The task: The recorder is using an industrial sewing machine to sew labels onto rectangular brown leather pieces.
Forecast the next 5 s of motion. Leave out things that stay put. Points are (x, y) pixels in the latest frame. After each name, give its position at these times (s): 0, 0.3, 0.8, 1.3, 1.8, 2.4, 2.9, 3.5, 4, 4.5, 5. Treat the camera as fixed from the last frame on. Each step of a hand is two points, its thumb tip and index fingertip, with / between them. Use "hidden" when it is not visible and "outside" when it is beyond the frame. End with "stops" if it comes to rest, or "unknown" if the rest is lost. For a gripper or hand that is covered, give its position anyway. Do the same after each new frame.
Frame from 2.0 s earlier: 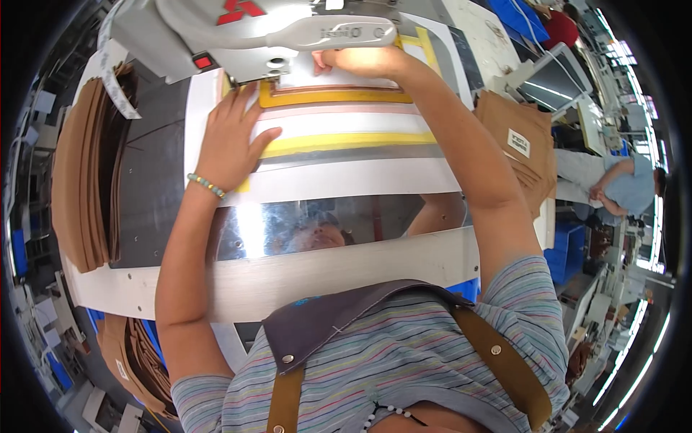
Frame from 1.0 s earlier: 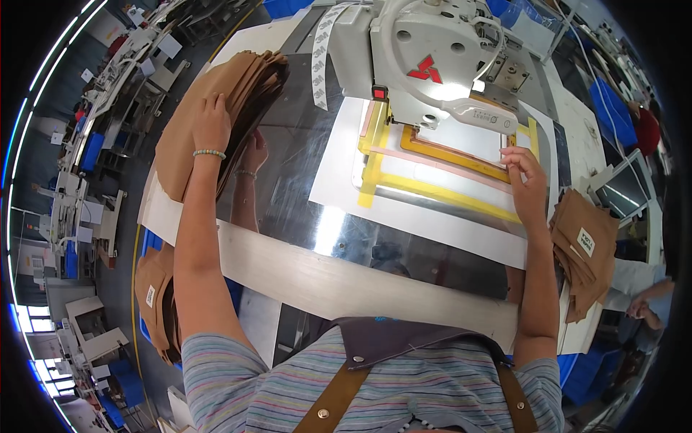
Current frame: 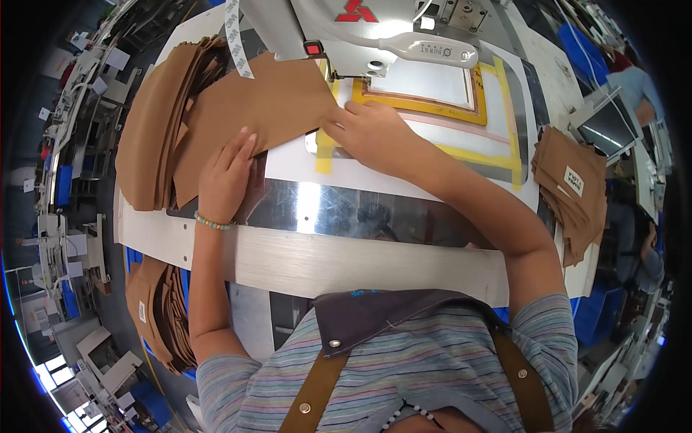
large brown fabric panel: (254, 114) (256, 115) (359, 90) (443, 92) (451, 92) (430, 88) (430, 85) (462, 97) (488, 108) stops
small brown piece with white label: (573, 180) (573, 180) (573, 180) (573, 180) (573, 180) (573, 180) (573, 180) (573, 180) (568, 172) (464, 86) (408, 79)
left hand: (246, 159)/(251, 140) (197, 189)/(197, 181) (256, 119)/(267, 105) (314, 122)/(329, 105) (319, 126)/(325, 100) (321, 122)/(326, 87) (321, 130)/(327, 100) (314, 125)/(322, 98) (312, 124)/(322, 97) (329, 113)/(337, 86) (350, 89)/(364, 76)
right hand: (345, 142)/(334, 129) (329, 134)/(325, 131) (442, 131)/(440, 127) (503, 152)/(505, 132) (496, 157)/(505, 130) (502, 157)/(505, 131) (501, 158)/(503, 133) (493, 158)/(500, 133) (579, 171)/(581, 166) (480, 80)/(471, 70) (414, 74)/(409, 72)

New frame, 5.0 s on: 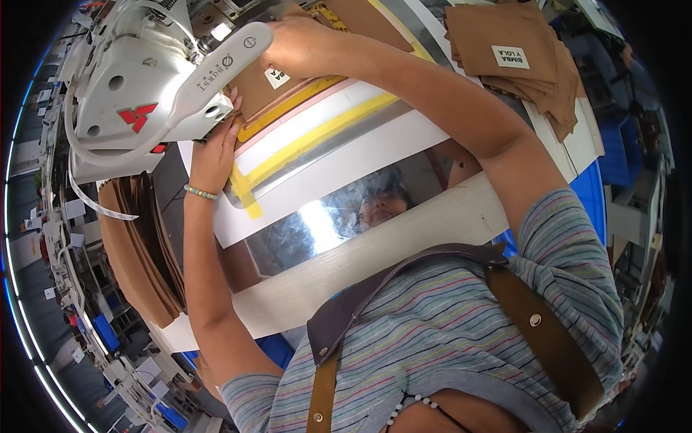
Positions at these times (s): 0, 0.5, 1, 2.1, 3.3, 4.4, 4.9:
small brown piece with white label: (276, 74) (280, 68) (290, 63) (284, 62) (304, 119) (307, 117) (302, 120)
left hand: (236, 124)/(241, 101) (186, 133)/(184, 122) (234, 105)/(238, 81) (216, 120)/(214, 104) (217, 165)/(218, 148) (265, 156)/(266, 128) (283, 144)/(284, 116)
right hand: (279, 64)/(275, 65) (264, 107)/(241, 123) (268, 106)/(248, 124) (259, 96)/(246, 104) (273, 120)/(256, 126) (360, 79)/(349, 74) (354, 69)/(340, 65)

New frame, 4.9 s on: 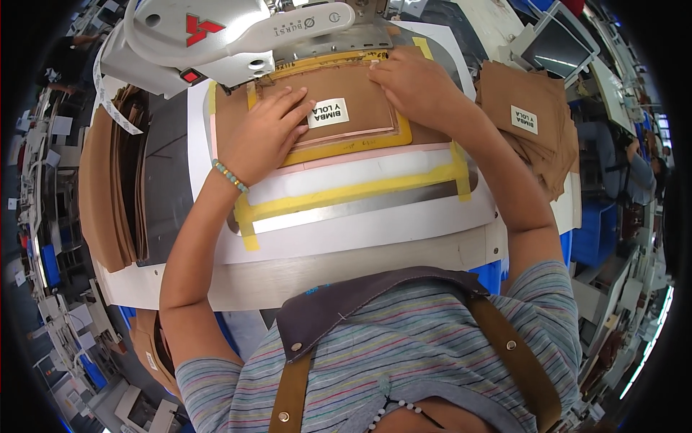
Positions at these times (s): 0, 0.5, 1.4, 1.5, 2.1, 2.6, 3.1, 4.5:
small brown piece with white label: (327, 110) (326, 107) (290, 117) (282, 118) (273, 116) stops
left hand: (298, 127)/(310, 101) (321, 124)/(333, 100) (323, 117)/(328, 94) (316, 115)/(321, 94) (292, 145)/(301, 121) unknown
right hand: (387, 84)/(376, 76) (379, 90)/(365, 80) (349, 99)/(336, 90) (346, 104)/(335, 96) (362, 116)/(347, 106) (342, 151)/(326, 141) (334, 154)/(321, 140) (350, 110)/(339, 98)

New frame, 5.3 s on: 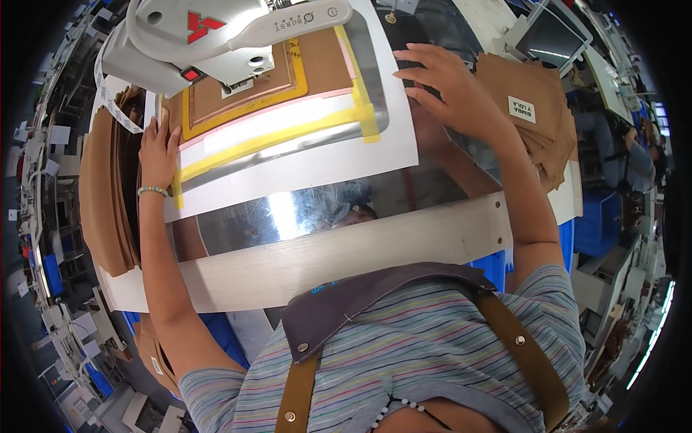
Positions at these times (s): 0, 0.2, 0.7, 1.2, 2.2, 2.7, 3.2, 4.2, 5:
large brown fabric panel: (254, 87) (254, 87) (323, 52) (109, 190) (152, 362) (132, 357) stops
small brown piece with white label: (240, 83) (240, 83) (320, 55) (118, 156) (154, 364) (148, 365) (132, 367) hidden hidden
thin white strip: hidden hidden hidden hidden hidden (295, 122) (287, 122) (281, 118) (302, 113)
left hand: (174, 131)/(165, 113) (197, 116)/(195, 101) (247, 84)/(232, 74) (81, 219)/(77, 214) (149, 367)/(147, 375) (112, 325)/(104, 323) (275, 137)/(271, 110) (258, 126)/(259, 123) (266, 130)/(259, 131)
right hand: (414, 90)/(403, 75) (352, 109)/(346, 94) (324, 115)/(322, 97) (317, 110)/(312, 97) (305, 113)/(298, 100) (310, 110)/(309, 107) (304, 117)/(309, 115) (286, 113)/(290, 108) (328, 98)/(339, 87)

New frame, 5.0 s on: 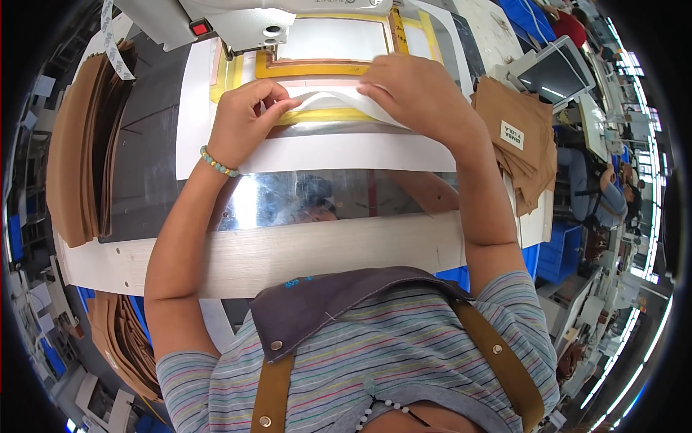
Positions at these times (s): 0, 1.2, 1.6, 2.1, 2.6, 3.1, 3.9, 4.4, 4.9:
thin white strip: (333, 97) (323, 41) (300, 43) hidden hidden hidden hidden hidden hidden
left hand: (291, 105)/(284, 105) (262, 103)/(257, 82) (266, 108)/(258, 71) (275, 117)/(260, 73) (272, 112)/(261, 73) (268, 106)/(256, 75) stops
right hand: (363, 90)/(373, 83) (329, 35)/(326, 43) (307, 47)/(307, 43) (305, 46)/(300, 43) (289, 60)/(285, 55) (376, 58)/(379, 53) (385, 62)/(387, 64) (379, 54)/(387, 60) (277, 48)/(274, 57)

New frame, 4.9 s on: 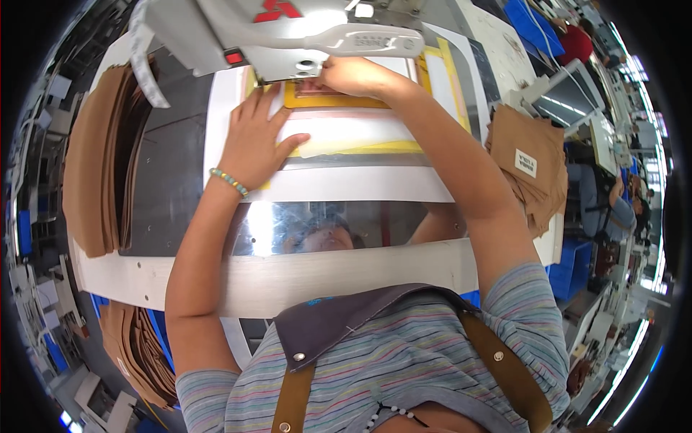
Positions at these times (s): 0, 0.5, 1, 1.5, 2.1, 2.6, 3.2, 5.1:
large brown fabric panel: (86, 157) (86, 157) (84, 173) (85, 168) (87, 166) (80, 165) (181, 143) (267, 133)
left hand: (301, 135)/(289, 98) (123, 122)/(114, 107) (93, 132)/(96, 132) (115, 134)/(109, 127) (115, 136)/(110, 121) (89, 106)/(87, 107) (184, 188)/(183, 176) (148, 129)/(139, 113)
right hand: (308, 77)/(304, 84) (410, 78)/(398, 75) (406, 79)/(396, 77) (406, 83)/(395, 82) (405, 87)/(394, 85) (417, 81)/(405, 77) (282, 148)/(268, 135) (402, 131)/(397, 128)

